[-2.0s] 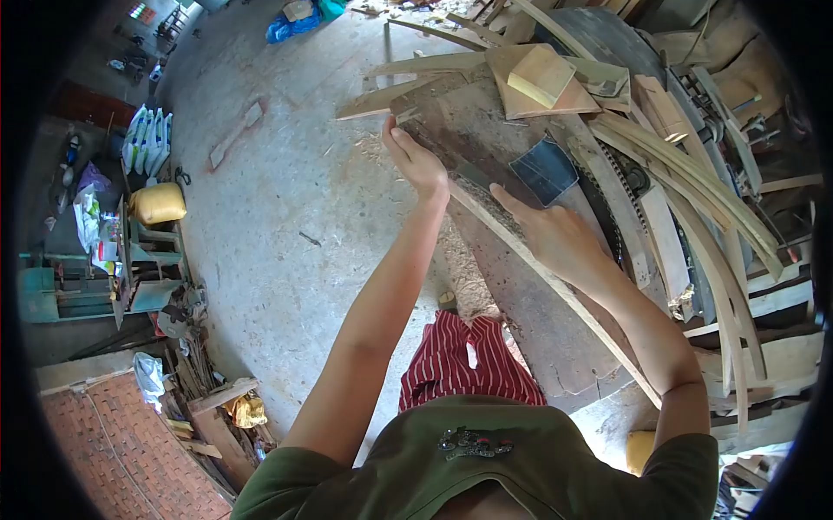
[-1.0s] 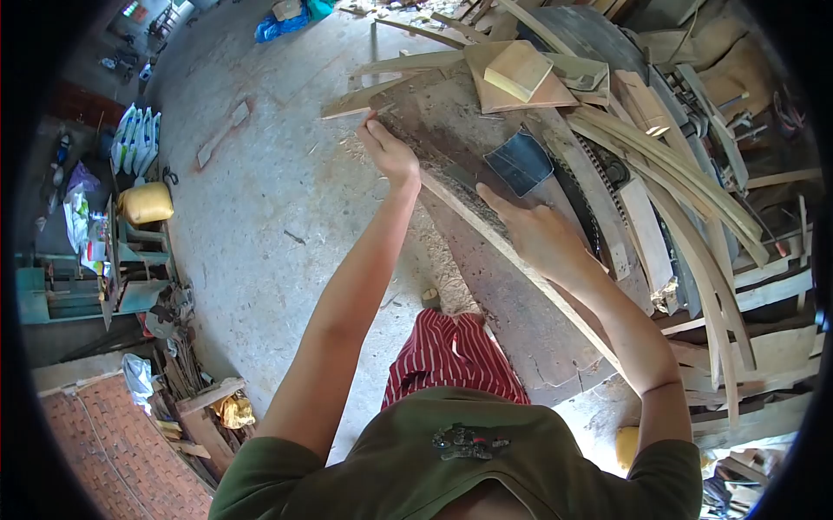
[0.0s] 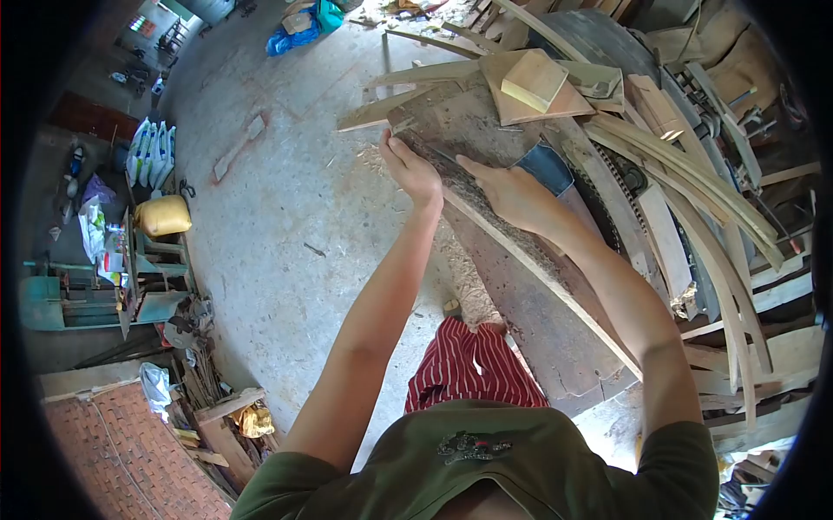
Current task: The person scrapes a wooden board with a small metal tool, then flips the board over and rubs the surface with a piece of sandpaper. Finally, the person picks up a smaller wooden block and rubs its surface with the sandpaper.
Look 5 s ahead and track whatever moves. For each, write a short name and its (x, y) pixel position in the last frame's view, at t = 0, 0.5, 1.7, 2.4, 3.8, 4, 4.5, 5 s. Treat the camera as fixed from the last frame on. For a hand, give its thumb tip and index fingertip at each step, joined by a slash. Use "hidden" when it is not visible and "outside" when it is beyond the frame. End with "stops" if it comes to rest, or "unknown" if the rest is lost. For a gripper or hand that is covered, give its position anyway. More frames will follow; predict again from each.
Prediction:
long curved wooden board with bark edge: (518, 237) (517, 239) (508, 244) (502, 240) (531, 259) (531, 263) (519, 251) (554, 267)
metal scraping knife with wooden handle: (456, 161) (458, 165) (446, 164) (462, 176) (531, 246) (534, 242) (506, 230) (587, 286)
left hand: (391, 139)/(389, 127) (390, 138)/(384, 128) (388, 141)/(399, 127) (389, 141)/(399, 129) (394, 138)/(401, 133) (397, 133)/(399, 127) (404, 132)/(402, 129) (411, 133)/(391, 131)
right hand: (495, 188)/(466, 154) (485, 182)/(462, 159) (488, 198)/(457, 161) (510, 220)/(477, 179) (572, 289)/(538, 255) (567, 287)/(534, 250) (549, 270)/(511, 233) (599, 320)/(585, 288)

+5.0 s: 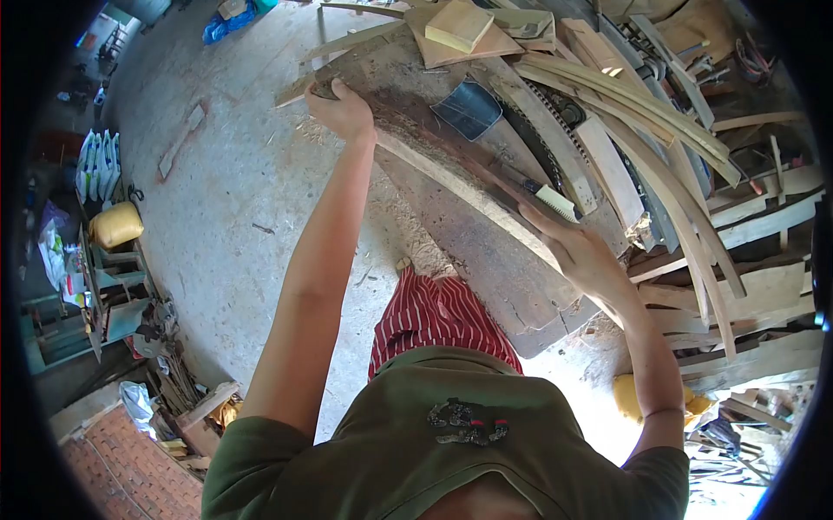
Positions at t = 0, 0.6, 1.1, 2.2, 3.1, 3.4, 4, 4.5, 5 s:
long curved wooden board with bark edge: (492, 198) (481, 198) (476, 193) (471, 191) (474, 192) (471, 188) (468, 186) (463, 191) (462, 182)
metal scraping knife with wooden handle: (523, 203) (471, 175) (486, 185) (446, 153) (438, 143) (428, 130) (432, 132) (407, 120) (423, 128)
left hand: (334, 82)/(315, 84) (329, 84)/(314, 85) (328, 83)/(311, 86) (328, 83)/(312, 83) (328, 89)/(313, 91) (327, 83)/(309, 86) (329, 85)/(313, 86) (323, 82)/(314, 83) (314, 90)/(316, 87)
right hand: (541, 236)/(521, 205) (507, 205)/(479, 171) (523, 219)/(489, 185) (495, 191)/(456, 158) (465, 167)/(444, 147) (454, 150)/(434, 130) (456, 146)/(432, 124) (454, 148)/(414, 120) (472, 162)/(431, 133)

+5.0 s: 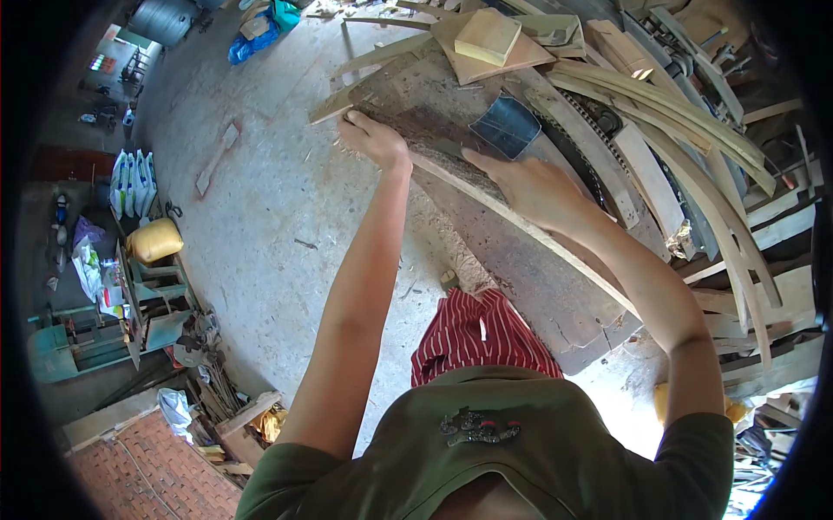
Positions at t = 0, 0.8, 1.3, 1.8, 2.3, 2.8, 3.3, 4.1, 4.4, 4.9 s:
long curved wooden board with bark edge: (505, 203) (508, 207) (496, 206) (490, 201) (496, 206) (499, 208) (527, 212) (545, 223) stops
metal scraping knife with wooden handle: (463, 153) (451, 143) (439, 137) (464, 156) (445, 144) (429, 143) (578, 232) (575, 250) (583, 259) (579, 259)
left hand: (348, 116)/(350, 111) (351, 113)/(351, 106) (348, 114)/(354, 106) (346, 116)/(349, 108) (350, 120)/(348, 116) (351, 117)/(348, 109) (357, 108)/(348, 100) (402, 119)/(351, 116) stops
right hand: (515, 187)/(472, 158) (503, 179)/(467, 153) (486, 166)/(449, 136) (502, 189)/(468, 165) (492, 174)/(452, 147) (470, 168)/(435, 145) (605, 274)/(578, 240) (602, 291)/(572, 253) (605, 300)/(581, 264) (604, 303)/(582, 260)

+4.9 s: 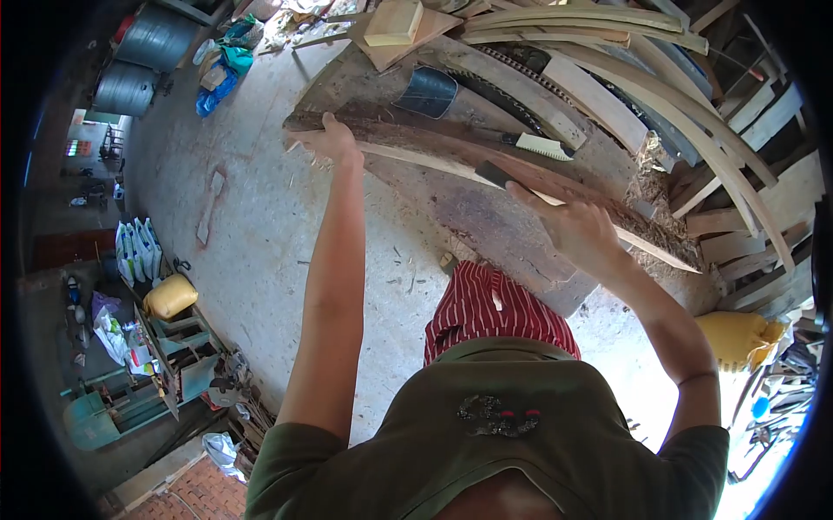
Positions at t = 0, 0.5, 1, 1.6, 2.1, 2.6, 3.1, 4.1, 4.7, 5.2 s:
long curved wooden board with bark edge: (489, 164) (463, 161) (451, 162) (442, 157) (433, 160) (427, 158) (446, 158) (446, 160) (448, 159) (453, 160)
metal scraping knife with wooden handle: (513, 182) (476, 162) (424, 148) (428, 144) (386, 130) (394, 138) (418, 140) (398, 131) (430, 131) (392, 119)
left hand: (328, 117)/(288, 134) (309, 104)/(290, 108) (308, 108)/(291, 111) (303, 106)/(289, 111) (301, 109)/(290, 111) stops
right hand: (558, 221)/(514, 181) (528, 195)/(470, 161) (483, 170)/(435, 148) (481, 171)/(436, 150) (442, 149)/(394, 135) (449, 155)/(392, 142) (459, 158)/(417, 144) (445, 148)/(406, 133) (458, 144)/(431, 132) (421, 130)/(398, 122)

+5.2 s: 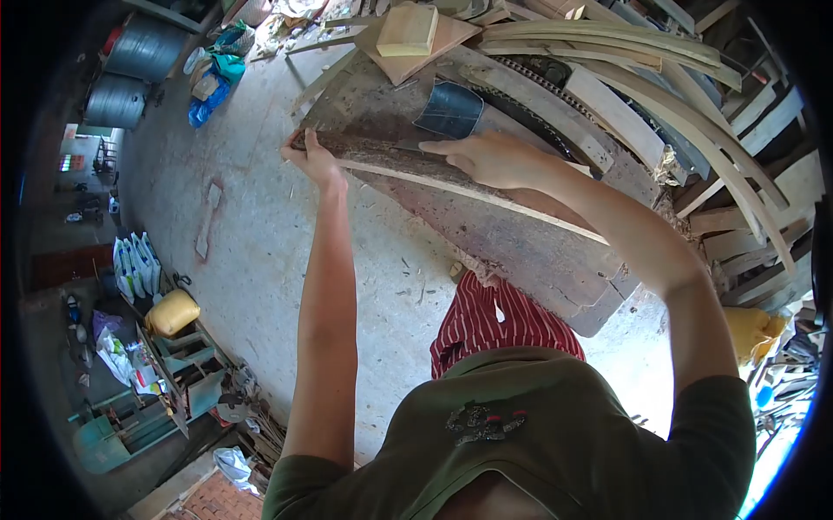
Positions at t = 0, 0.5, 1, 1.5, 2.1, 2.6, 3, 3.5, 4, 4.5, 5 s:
metal scraping knife with wooden handle: (423, 147) (426, 146) (490, 167) (472, 162) (480, 170) (441, 153) (424, 148) (478, 152) (437, 121) (443, 51) (422, 129)
right hand: (457, 162)/(429, 150) (456, 153)/(432, 145) (522, 189)/(494, 171) (503, 185)/(478, 167) (510, 189)/(483, 175) (475, 171)/(446, 155) (461, 164)/(428, 147) (483, 173)/(478, 149) (420, 142)/(437, 139) (411, 68)/(428, 74) (426, 140)/(421, 129)

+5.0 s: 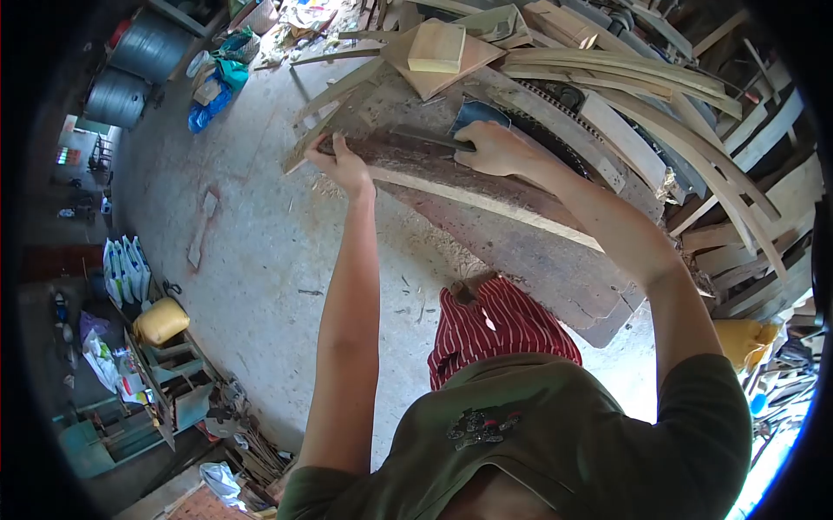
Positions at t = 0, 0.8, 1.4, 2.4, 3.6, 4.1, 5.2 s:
long curved wooden board with bark edge: (495, 192) (502, 199) (530, 221) (535, 242) (531, 243) (498, 237) (529, 225)
metal scraping knife with wooden handle: (456, 144) (497, 125) (434, 108) (675, 354) (650, 260) (615, 236) (619, 242)
dark blue sandpaper sheet: (479, 114) (479, 114) (479, 114) (479, 114) (479, 114) (479, 114) (439, 86)
left hand: (336, 134)/(326, 135) (331, 135)/(320, 135) (330, 133)/(322, 136) (300, 186)/(306, 181) (324, 167)/(323, 176) (324, 170)/(325, 180) (424, 125)/(424, 125)
right hand: (460, 155)/(454, 144) (485, 143)/(488, 147) (422, 119)/(429, 111) (702, 305)/(689, 311) (653, 267)/(654, 248) (629, 244)/(625, 230) (632, 248)/(627, 235)

